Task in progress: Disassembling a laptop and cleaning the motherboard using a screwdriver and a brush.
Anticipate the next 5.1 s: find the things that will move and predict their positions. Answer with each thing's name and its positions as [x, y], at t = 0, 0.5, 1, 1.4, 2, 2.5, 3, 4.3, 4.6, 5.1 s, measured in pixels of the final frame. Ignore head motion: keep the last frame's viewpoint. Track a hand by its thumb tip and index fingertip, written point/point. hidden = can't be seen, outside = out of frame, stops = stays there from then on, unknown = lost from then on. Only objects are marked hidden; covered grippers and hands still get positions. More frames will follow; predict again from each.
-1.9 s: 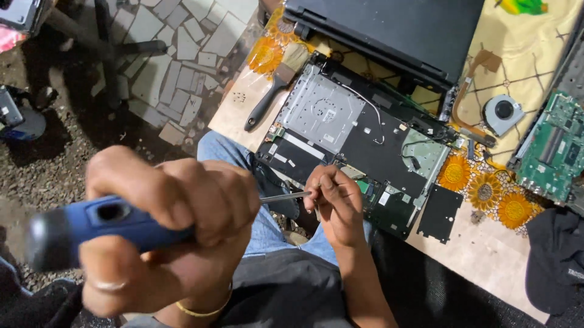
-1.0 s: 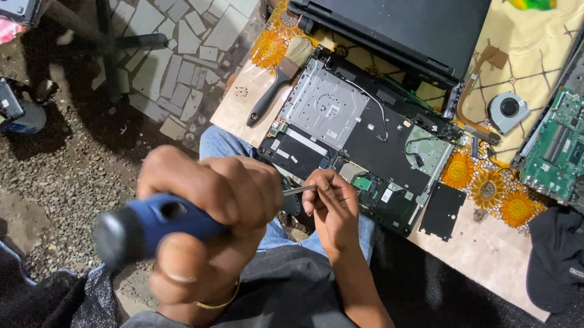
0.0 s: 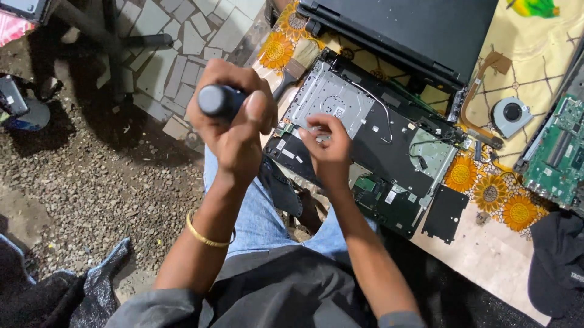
blue-handled screwdriver: [230, 104] [247, 80] [252, 75] [252, 77] [276, 82] [278, 83] [269, 79] [287, 89] [293, 93] [295, 91]
left hand: [261, 100]/[254, 95] [270, 76]/[267, 74] [275, 71]/[272, 71] [274, 72]/[272, 72] [303, 93]/[296, 75] [300, 102]/[280, 56] [293, 96]/[274, 71] [303, 106]/[282, 72] [298, 112]/[289, 66] [301, 105]/[297, 74]
right hand: [301, 135]/[307, 124] [287, 132]/[288, 124] [287, 132]/[288, 125] [286, 132]/[287, 125] [288, 132]/[292, 121] [265, 81]/[255, 50] [255, 86]/[252, 62] [275, 99]/[286, 72] [283, 108]/[299, 79] [289, 102]/[294, 71]

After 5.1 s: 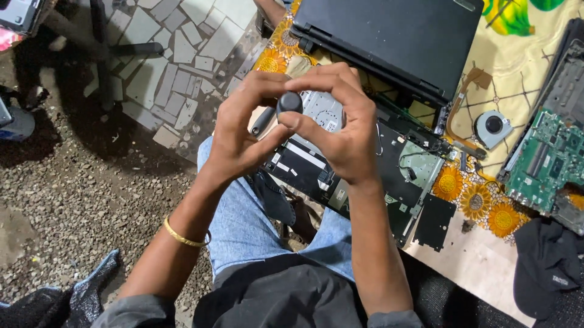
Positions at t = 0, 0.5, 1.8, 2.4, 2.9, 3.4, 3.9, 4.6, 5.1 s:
left hand: [294, 121]/[291, 91] [295, 132]/[285, 80] [294, 125]/[287, 85] [299, 125]/[286, 87] [299, 128]/[288, 93] [302, 128]/[293, 93] [300, 125]/[296, 87] [311, 129]/[289, 76] [297, 124]/[296, 93]
right hand: [284, 119]/[288, 90] [275, 119]/[286, 92] [283, 117]/[283, 72] [291, 120]/[289, 72] [292, 123]/[290, 73] [290, 126]/[286, 78] [291, 123]/[286, 89] [288, 106]/[308, 88] [283, 116]/[294, 89]

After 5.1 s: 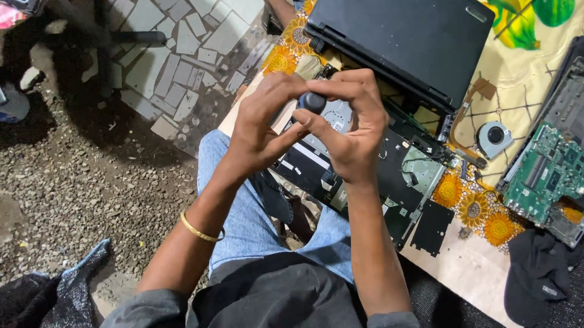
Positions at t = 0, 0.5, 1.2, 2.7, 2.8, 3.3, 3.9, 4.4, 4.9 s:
blue-handled screwdriver: [309, 106] [310, 97] [301, 101] [282, 93] [282, 89] [294, 97] [297, 93] [177, 74] [245, 113]
left hand: [313, 124]/[314, 94] [311, 110]/[310, 82] [314, 120]/[307, 81] [295, 107]/[287, 68] [291, 106]/[288, 74] [303, 115]/[305, 87] [302, 101]/[294, 83] [153, 74]/[148, 72] [237, 133]/[239, 113]
right hand: [299, 115]/[313, 89] [311, 102]/[312, 75] [299, 108]/[309, 89] [278, 92]/[282, 69] [276, 94]/[278, 67] [281, 108]/[286, 69] [279, 98]/[292, 76] [405, 191]/[404, 179] [432, 237]/[434, 238]

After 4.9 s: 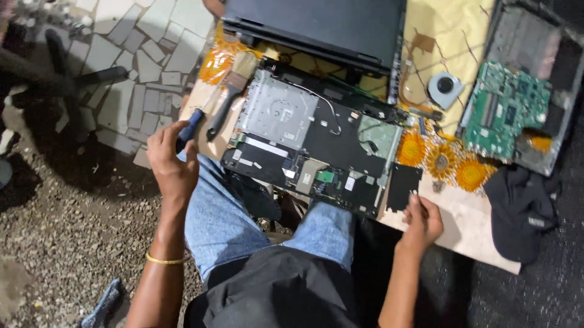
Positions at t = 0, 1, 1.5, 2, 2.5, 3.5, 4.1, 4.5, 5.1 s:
blue-handled screwdriver: [195, 120] [210, 114] [210, 108] [208, 115] [209, 110] stops
small white-labelled wireless card: [412, 121] [412, 121] [412, 121] [412, 121] [412, 119] [406, 135] [411, 136] stops
left hand: [194, 142]/[187, 122] [225, 139]/[213, 130] [227, 134]/[218, 127] [223, 125]/[214, 125] [223, 118]/[214, 122] [219, 115]/[214, 121] stops
right hand: [415, 198]/[418, 199] [410, 190]/[411, 194] [408, 190]/[405, 196] [411, 189]/[406, 194] [414, 128]/[418, 115] [405, 137]/[412, 137] [422, 134]/[426, 134] [429, 134]/[425, 136] [433, 132]/[428, 136]

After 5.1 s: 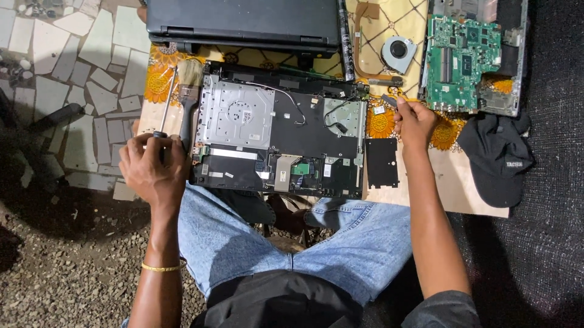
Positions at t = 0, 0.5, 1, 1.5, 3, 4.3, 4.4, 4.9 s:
black-handled paintbrush: [188, 104] [188, 104] [188, 104] [188, 104] [163, 113] [305, 189] [300, 187] [321, 223]
green laptop motherboard: [460, 63] [460, 63] [460, 63] [467, 60] [406, 132] [375, 129] [368, 128] [374, 132]
left hand: [174, 140]/[170, 147] [174, 139]/[170, 147] [173, 140]/[170, 147] [174, 138]/[169, 147] [123, 148]/[119, 150] [297, 211]/[304, 207] [296, 217]/[303, 215] [309, 238]/[312, 243]
right hand: [401, 100]/[397, 105] [394, 105]/[396, 104] [398, 100]/[404, 102] [463, 91]/[472, 101] [398, 182]/[407, 163] [377, 181]/[374, 169] [374, 182]/[373, 169] [368, 192]/[378, 174]

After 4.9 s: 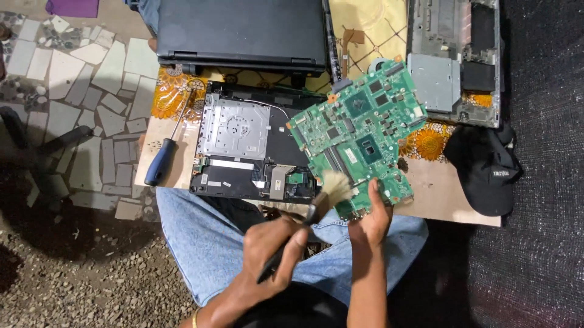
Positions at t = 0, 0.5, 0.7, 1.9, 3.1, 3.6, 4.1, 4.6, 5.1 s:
black-handled paintbrush: [311, 214] [301, 202] [289, 182] [315, 212] [293, 198] [297, 212] [285, 214] [274, 176] [284, 185]
green laptop motherboard: [361, 138] [361, 140] [360, 141] [330, 143] [325, 143] [312, 154] [308, 164] [300, 169] [299, 169]
left hand: [300, 230]/[304, 235] [293, 222]/[295, 231] [288, 216]/[292, 219] [311, 227]/[308, 234] [289, 208]/[293, 216] [288, 207]/[288, 223] [285, 204]/[283, 226] [272, 185]/[276, 200] [291, 204]/[288, 213]
right hand: [361, 198]/[369, 181] [373, 196]/[371, 185] [371, 194]/[371, 181] [345, 197]/[340, 199] [342, 199]/[338, 193] [347, 198]/[342, 199] [353, 188]/[355, 196] [343, 189]/[344, 194] [347, 198]/[345, 190]

